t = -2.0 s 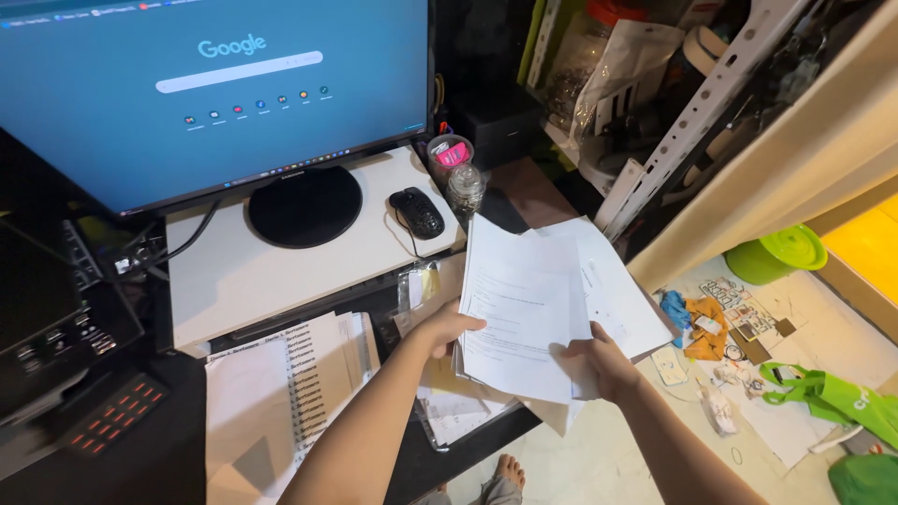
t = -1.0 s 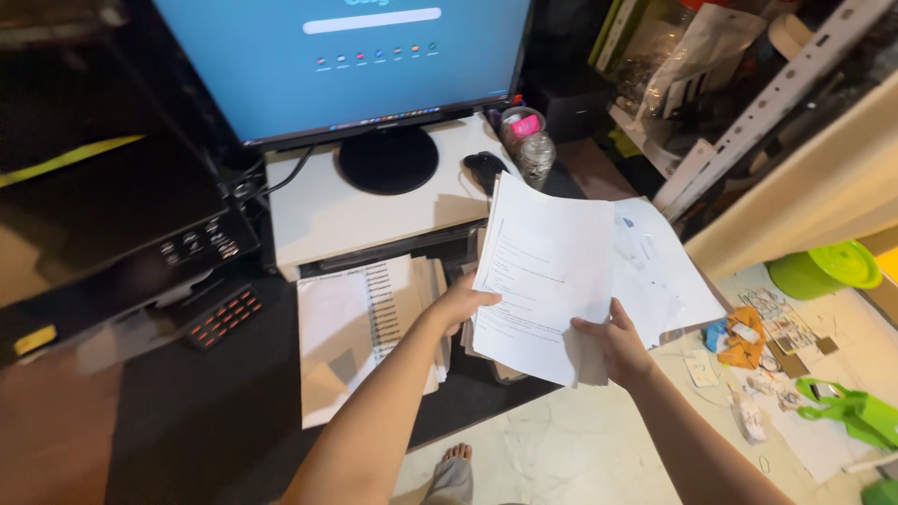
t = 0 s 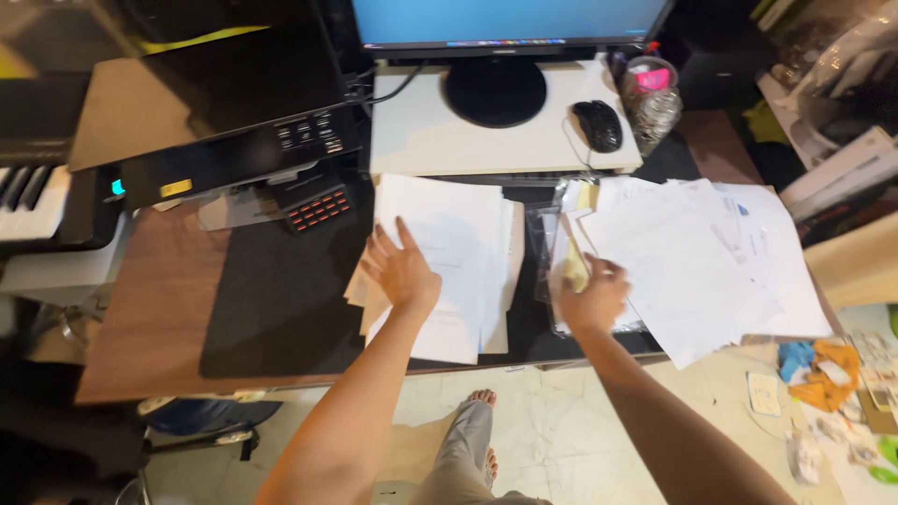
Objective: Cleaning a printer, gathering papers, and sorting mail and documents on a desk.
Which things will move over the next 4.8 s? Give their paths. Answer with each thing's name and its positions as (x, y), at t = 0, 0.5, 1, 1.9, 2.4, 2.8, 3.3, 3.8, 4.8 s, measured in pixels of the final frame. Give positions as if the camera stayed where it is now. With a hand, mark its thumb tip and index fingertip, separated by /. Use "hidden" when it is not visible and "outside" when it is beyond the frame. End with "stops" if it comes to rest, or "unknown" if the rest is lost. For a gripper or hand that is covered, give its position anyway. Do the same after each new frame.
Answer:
bundle of printed white pages: (442, 267) (408, 244) (408, 244) (408, 244) (408, 244) (408, 244) (408, 244) (408, 244) hidden
bunch of white letterhead forms: (681, 267) (648, 237) (673, 259) (728, 207) (793, 175) (763, 196) (691, 172) (472, 231) (432, 257)
plastic sleeve with yellow document: (575, 260) (575, 260) (575, 260) (575, 260) (575, 260) (575, 260) (575, 260) (575, 260) (660, 264)
left hand: (423, 274)/(394, 221) (595, 258)/(603, 226) (638, 238)/(636, 192) (698, 177)/(687, 153) (717, 184)/(714, 155) (681, 204)/(666, 185) (622, 176)/(604, 167) (417, 234)/(407, 241) (581, 304)/(583, 289)
right hand: (564, 283)/(584, 257) (648, 307)/(641, 280) (713, 289)/(767, 313) (753, 219)/(755, 210) (772, 222)/(787, 216) (751, 255)/(753, 253) (701, 250)/(705, 240) (528, 274)/(539, 245) (692, 317)/(729, 336)

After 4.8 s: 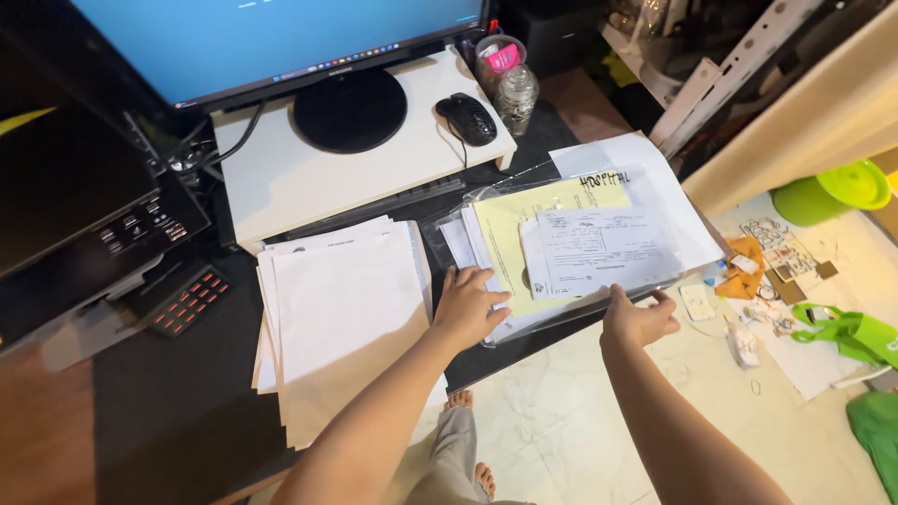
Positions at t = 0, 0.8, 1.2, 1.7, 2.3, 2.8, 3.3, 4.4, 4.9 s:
plastic sleeve with yellow document: (568, 250) (581, 262) (597, 276) (616, 281) (609, 280) (707, 193) (686, 240) (540, 256) (551, 275)
plastic sleeve with white document: hidden (487, 235) (487, 235) (487, 235) (487, 235) (547, 253) (544, 253) (561, 328) (528, 354)
left hand: (507, 312)/(506, 295) (520, 236)/(501, 205) (553, 254)/(546, 221) (562, 264)/(563, 238) (566, 263)/(564, 226) (493, 248)/(469, 223) (495, 253)/(487, 207) (491, 245)/(481, 225) (517, 250)/(512, 237)
right hand: (612, 288)/(647, 296) (645, 298)/(658, 273) (675, 298)/(678, 272) (694, 315)/(701, 284) (692, 310)/(685, 295) (743, 260)/(740, 246) (709, 291)/(709, 278) (594, 251)/(611, 227) (615, 287)/(637, 284)

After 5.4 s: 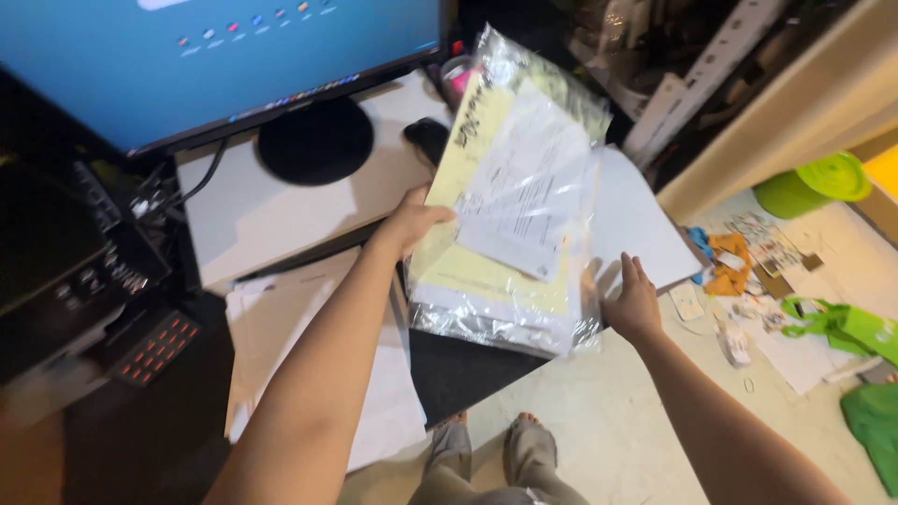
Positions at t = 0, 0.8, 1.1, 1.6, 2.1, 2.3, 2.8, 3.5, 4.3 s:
plastic sleeve with yellow document: (512, 203) (562, 256) stops
blank cream sheet: (638, 224) (668, 152) (595, 181) (486, 262) (361, 317) (340, 342) (336, 355) (344, 286) (387, 293)
left hand: (453, 220)/(460, 199) (517, 264)/(502, 240) (515, 209)/(490, 208) (436, 289)/(427, 236) (312, 320)/(300, 328) (284, 342)/(260, 352) (295, 327)/(277, 336) (298, 290)/(299, 269) (318, 294)/(322, 267)
right hand: (599, 299)/(622, 257) (686, 201)/(689, 193) (635, 211)/(633, 192) (563, 281)/(556, 270) (418, 328)/(431, 306) (395, 343)/(413, 311) (358, 339)/(394, 324) (384, 306)/(386, 283) (428, 311)/(433, 289)

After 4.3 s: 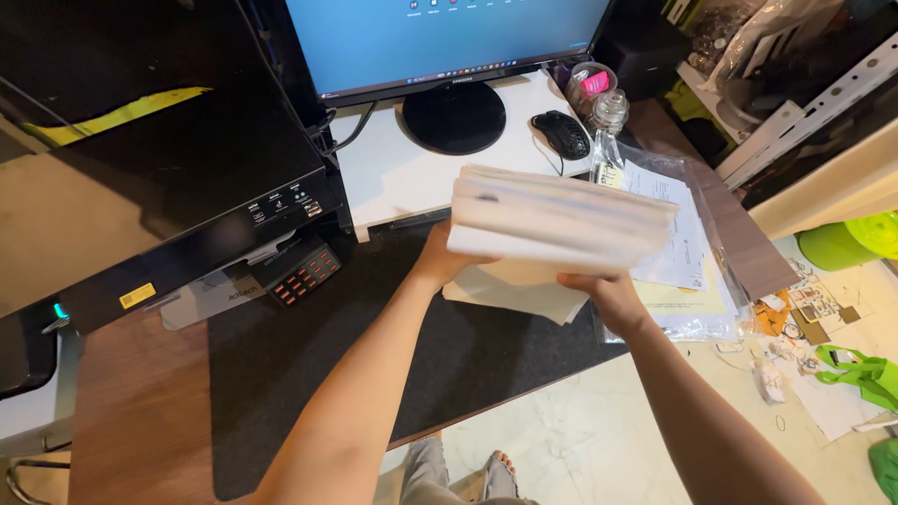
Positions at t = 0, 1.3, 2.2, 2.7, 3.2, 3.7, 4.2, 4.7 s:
plastic sleeve with yellow document: (671, 260) (671, 260) (704, 217) (731, 217) (666, 246) (667, 244) (667, 250) (696, 221)
blank cream sheet: (547, 252) (506, 301) stops
left hand: (490, 245)/(487, 225) (476, 312)/(468, 301) (478, 313)/(466, 304) stops
right hand: (575, 275)/(572, 258) (543, 327)/(547, 326) (703, 255)/(730, 251) (725, 258)/(736, 256) (625, 292)/(630, 270) (595, 309)/(602, 284) (584, 314)/(609, 286) (685, 269)/(680, 254)

